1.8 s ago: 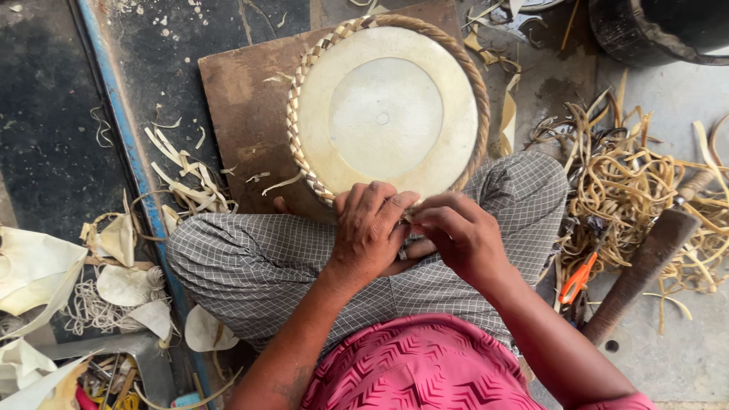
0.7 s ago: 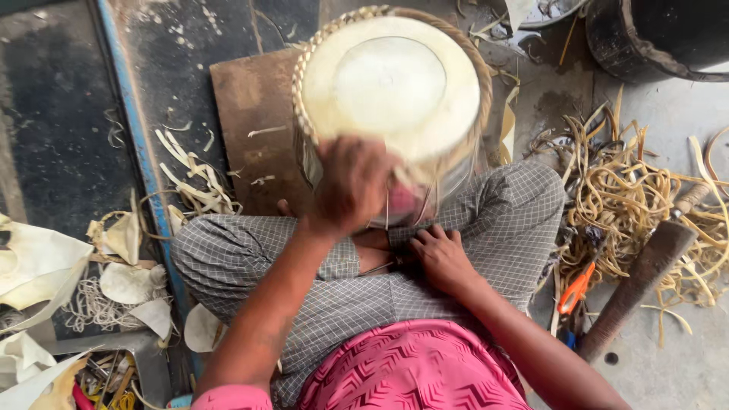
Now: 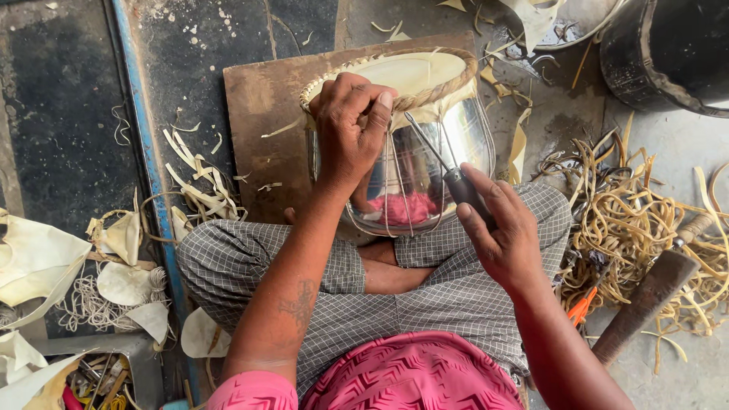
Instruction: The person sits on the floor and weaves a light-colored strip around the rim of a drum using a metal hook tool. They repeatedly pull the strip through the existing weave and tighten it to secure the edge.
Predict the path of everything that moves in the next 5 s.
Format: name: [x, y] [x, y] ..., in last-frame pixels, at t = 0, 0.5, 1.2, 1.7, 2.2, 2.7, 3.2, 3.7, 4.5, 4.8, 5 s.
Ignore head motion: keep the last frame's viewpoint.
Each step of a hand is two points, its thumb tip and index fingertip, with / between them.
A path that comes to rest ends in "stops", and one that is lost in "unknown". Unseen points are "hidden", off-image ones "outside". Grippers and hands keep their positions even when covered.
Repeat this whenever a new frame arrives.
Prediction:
metal drum with hide head and braided rim: [403, 139] [398, 134] [406, 145] [398, 165] stops
wooden-handled metal hook tool: [456, 182] [438, 176] [443, 198] [435, 227] [432, 227] [439, 232] [436, 229] [433, 231] [439, 235] [461, 251] [489, 257]
left hand: [389, 96]/[390, 95] [422, 121]/[393, 94] [421, 139]/[404, 126] [417, 198]/[416, 183] [410, 175]/[400, 165] [413, 169]/[402, 163] [409, 168]/[400, 166] [415, 165]/[407, 163] [413, 178]/[402, 153] [402, 153]/[392, 136] [400, 159]/[386, 140]
right hand: [461, 206]/[470, 166] [442, 198]/[454, 159] [441, 221]/[455, 168] [434, 255]/[446, 220] [436, 259]/[447, 223] [436, 258]/[451, 223] [437, 259]/[450, 223] [429, 258]/[445, 225] [446, 247]/[428, 198] [455, 268]/[466, 229] [465, 257]/[477, 247]

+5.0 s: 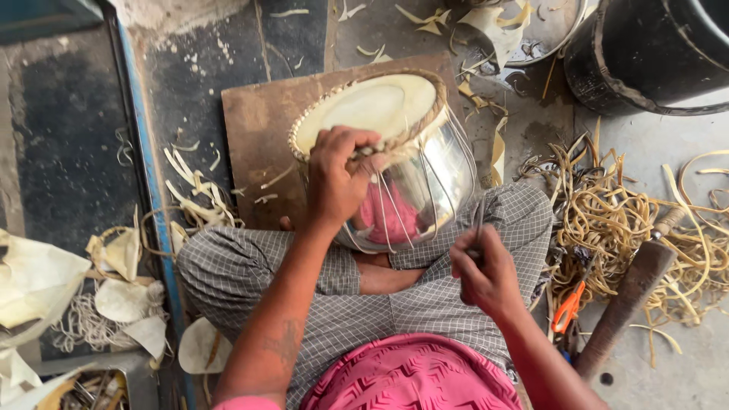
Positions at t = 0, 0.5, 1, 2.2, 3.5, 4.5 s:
metal drum with hide head and braided rim: [384, 157] [386, 154] [390, 153] [388, 141] [381, 149] [386, 167]
wooden-handled metal hook tool: [474, 245] [409, 175] [493, 216] [446, 182] [424, 266] [424, 266]
left hand: [386, 157]/[373, 140] [396, 175]/[389, 166] [393, 141]/[384, 120] [412, 142]/[382, 125] [417, 236]/[413, 221] [414, 249]/[409, 238]
right hand: [453, 250]/[463, 241] [398, 181]/[418, 178] [484, 239]/[493, 198] [445, 203]/[448, 166] [463, 242]/[453, 252] [423, 244]/[434, 221]

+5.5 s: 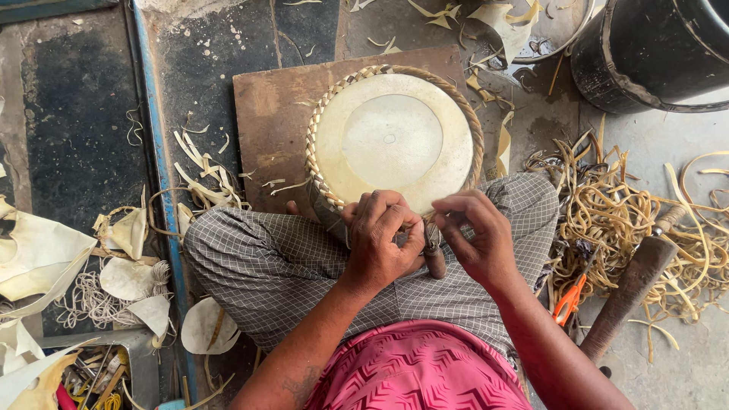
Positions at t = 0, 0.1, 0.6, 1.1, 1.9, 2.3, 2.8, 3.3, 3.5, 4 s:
metal drum with hide head and braided rim: [394, 148] [393, 149] [391, 144] [381, 138] [392, 139] [389, 143] [400, 149] [398, 150] [397, 147] [406, 142]
wooden-handled metal hook tool: [433, 253] [433, 253] [433, 253] [424, 218] [441, 210] [482, 224] [590, 164] [434, 134] [407, 125] [376, 153]
left hand: [418, 227]/[412, 222] [420, 225]/[414, 218] [422, 220]/[417, 210] [404, 157]/[394, 138] [420, 199]/[419, 178] [408, 227]/[394, 210] [403, 228]/[394, 224] [395, 208]/[393, 200] [394, 204]/[391, 194] [387, 192]/[385, 184]
right hand: [437, 219]/[437, 206] [431, 220]/[430, 204] [443, 214]/[449, 207] [427, 219]/[404, 194] [425, 210]/[441, 205] [465, 242]/[472, 188] [604, 191]/[626, 176] [481, 94]/[488, 71] [459, 94]/[453, 82] [373, 120]/[363, 126]

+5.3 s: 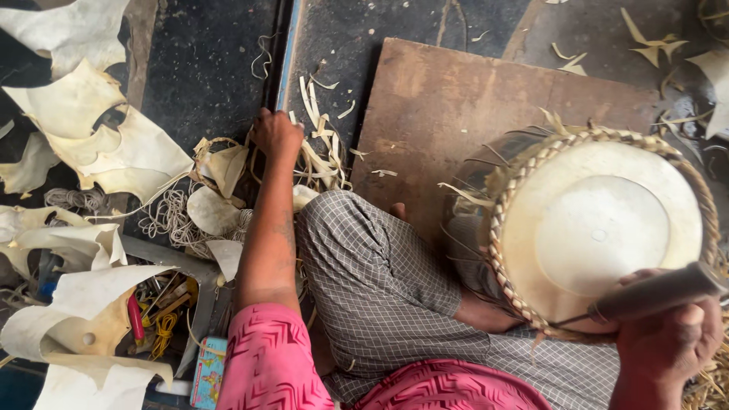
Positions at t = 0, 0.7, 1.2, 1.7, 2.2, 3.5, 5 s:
metal drum with hide head and braided rim: [592, 233] [592, 233] [592, 233] [592, 233] [592, 233] [592, 233] [600, 275]
wooden-handled metal hook tool: [638, 300] [644, 323] [644, 323] [644, 323] [644, 323] [630, 312] outside
long pale hide strip: hidden [250, 94] [427, 343] [523, 392] outside [522, 362] outside
left hand: [297, 125]/[283, 120] [271, 112]/[265, 114] [385, 307]/[376, 302] [409, 323]/[373, 304] [530, 407]/[529, 401] [507, 334]/[506, 329] [531, 353]/[564, 366]
right hand: [692, 321]/[659, 296] [695, 355]/[694, 329] [470, 370]/[453, 369] outside outside/[560, 406] [640, 324]/[678, 299] outside

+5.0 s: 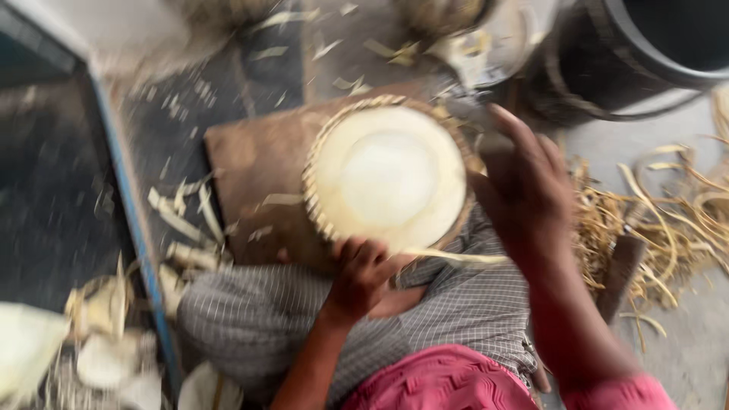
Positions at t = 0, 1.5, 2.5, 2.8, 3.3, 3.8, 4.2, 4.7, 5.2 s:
metal drum with hide head and braided rim: [390, 182] [375, 190] [376, 183] [375, 182] [370, 175] [374, 175] [394, 176] stops
wooden-handled metal hook tool: [484, 131] [409, 283] [436, 299] [484, 201] [398, 189] [376, 228] [393, 210] [422, 202] [402, 215]
long pale hide strip: [450, 255] [458, 269] [392, 149] stops
thin pale hide strip: [182, 224] [182, 224] [182, 224] [182, 224] [182, 224] [182, 224] [182, 224] [185, 233] [162, 212]
left hand: [390, 265]/[409, 256] [386, 269]/[390, 277] [398, 254]/[385, 242] [391, 250]/[383, 231] [380, 236]/[376, 222] [366, 233]/[367, 221] [302, 238]/[290, 228] [213, 267]/[210, 260] [222, 258]/[227, 255]
right hand: [464, 179]/[495, 117] [401, 251]/[401, 256] [451, 321]/[438, 289] [491, 215]/[496, 175] [431, 175]/[421, 159] [368, 186]/[374, 199] [425, 184]/[427, 164] [442, 207]/[450, 207] [398, 268]/[395, 248]

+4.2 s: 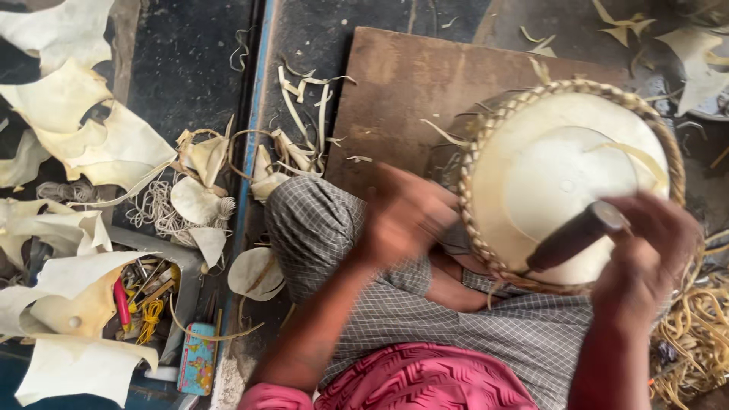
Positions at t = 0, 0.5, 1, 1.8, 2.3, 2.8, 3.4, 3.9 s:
wooden-handled metal hook tool: [566, 241] [587, 244] [596, 266] stops
thin pale hide strip: [295, 118] [299, 112] [316, 95] [463, 319] [431, 328] [464, 334] [466, 326] [470, 332]
left hand: [439, 204]/[433, 187] [308, 158]/[309, 151] [347, 174]/[351, 173] [469, 304]/[468, 298] [410, 232]/[419, 226] [482, 280]/[484, 272] [478, 275]/[482, 268] [483, 280]/[486, 276]
right hand: [634, 241]/[642, 214] [609, 264]/[608, 264] [547, 316]/[559, 294] [467, 339]/[458, 332] [456, 361]/[456, 355] [476, 357]/[478, 343] stops

